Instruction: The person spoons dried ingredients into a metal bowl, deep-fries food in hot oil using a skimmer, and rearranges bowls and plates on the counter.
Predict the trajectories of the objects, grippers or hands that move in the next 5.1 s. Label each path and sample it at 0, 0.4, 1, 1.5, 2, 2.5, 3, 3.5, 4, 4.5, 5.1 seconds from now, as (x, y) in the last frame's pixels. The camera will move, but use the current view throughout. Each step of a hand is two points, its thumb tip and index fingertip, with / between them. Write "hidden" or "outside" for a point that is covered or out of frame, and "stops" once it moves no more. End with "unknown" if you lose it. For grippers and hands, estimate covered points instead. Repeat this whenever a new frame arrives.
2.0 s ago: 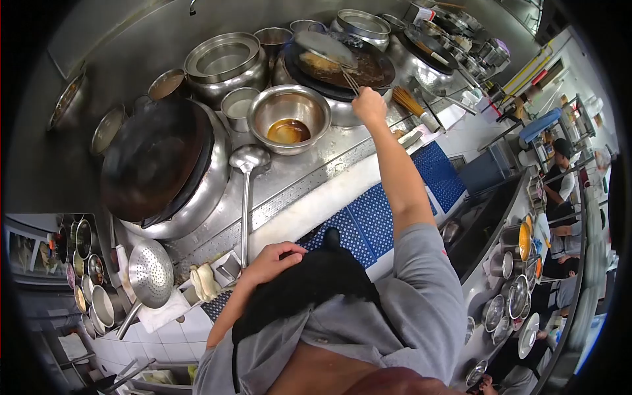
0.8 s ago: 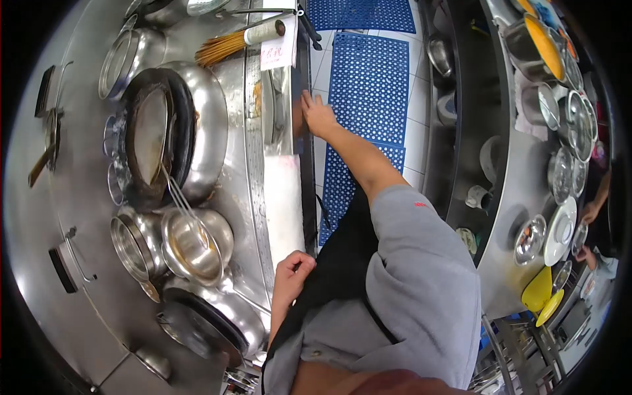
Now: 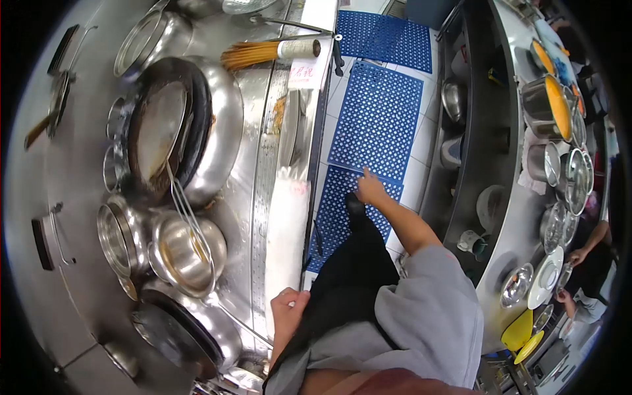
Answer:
long steel ladle with wooden grip: (240, 322) (240, 322) (240, 329) (242, 316) (230, 308) (233, 316) stops
left hand: (307, 293)/(305, 301) (292, 356)/(290, 355) (284, 363)/(273, 358) (252, 336)/(236, 331) (240, 322)/(226, 319) (266, 360)/(268, 360) (336, 347)/(343, 341) (338, 358)/(337, 350) (338, 360)/(334, 349) (333, 343)/(329, 337) (337, 337)/(333, 334)
right hand: (357, 193)/(360, 181) (424, 293)/(432, 287) (436, 306)/(443, 305) (436, 309)/(442, 306) (439, 304)/(446, 302) (438, 307)/(446, 306) (438, 308)/(446, 306) (438, 306)/(446, 304) (428, 324)/(434, 319) (408, 362)/(412, 358) (453, 346)/(452, 341)

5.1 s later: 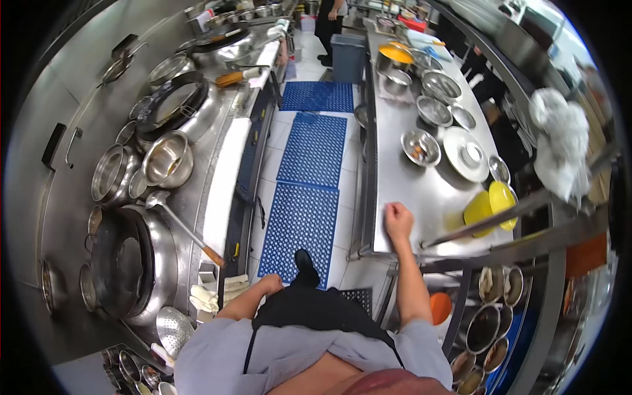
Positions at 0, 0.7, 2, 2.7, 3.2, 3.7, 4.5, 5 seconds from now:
small steel bowl with white residue: (462, 118) (462, 118) (462, 118) (462, 118) (462, 118) (462, 118) (462, 116) (468, 104)
left hand: (283, 288)/(279, 287) (279, 237)/(279, 238) (317, 164)/(315, 165) (325, 133)/(313, 135) (320, 152)/(314, 153) (384, 107)/(384, 107) (395, 111)/(395, 110) (395, 111)/(394, 110)
right hand: (389, 205)/(389, 207) (401, 197)/(407, 194) (407, 179)/(411, 179) (413, 176)/(419, 179) (417, 175)/(418, 179) (443, 127)/(443, 136) (470, 130)/(467, 132) (478, 118)/(476, 120)

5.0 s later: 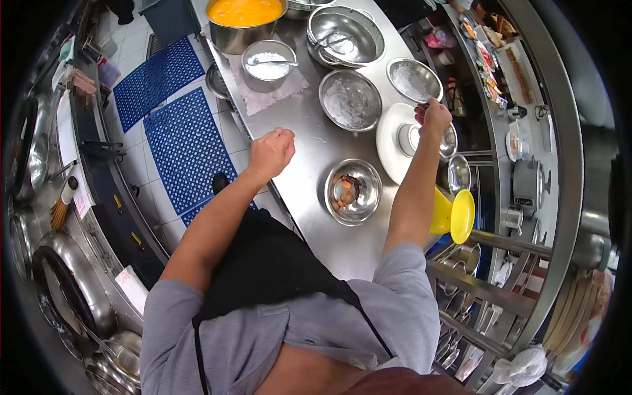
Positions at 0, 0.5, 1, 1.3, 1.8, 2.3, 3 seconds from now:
small steel bowl with white residue: (414, 81) (350, 103) (374, 109) (424, 81) (402, 68) stops
medium steel bowl with white residue: (350, 100) (350, 100) (368, 112) (419, 83) (401, 71) stops
steel bowl with dried ingredients: (353, 192) (353, 192) (353, 192) (353, 192) (353, 192) (353, 192) (331, 148)
left hand: (291, 141)/(290, 139) (290, 140)/(291, 138) (290, 140)/(290, 138) (290, 140)/(289, 138) (291, 140)/(290, 137) (303, 145)/(296, 149) (309, 149)/(305, 154)
right hand: (430, 98)/(426, 102) (380, 113)/(385, 117) (400, 115)/(398, 119) (440, 101)/(439, 103) (409, 80)/(402, 84) (412, 195)/(407, 196) (403, 180)/(394, 183)

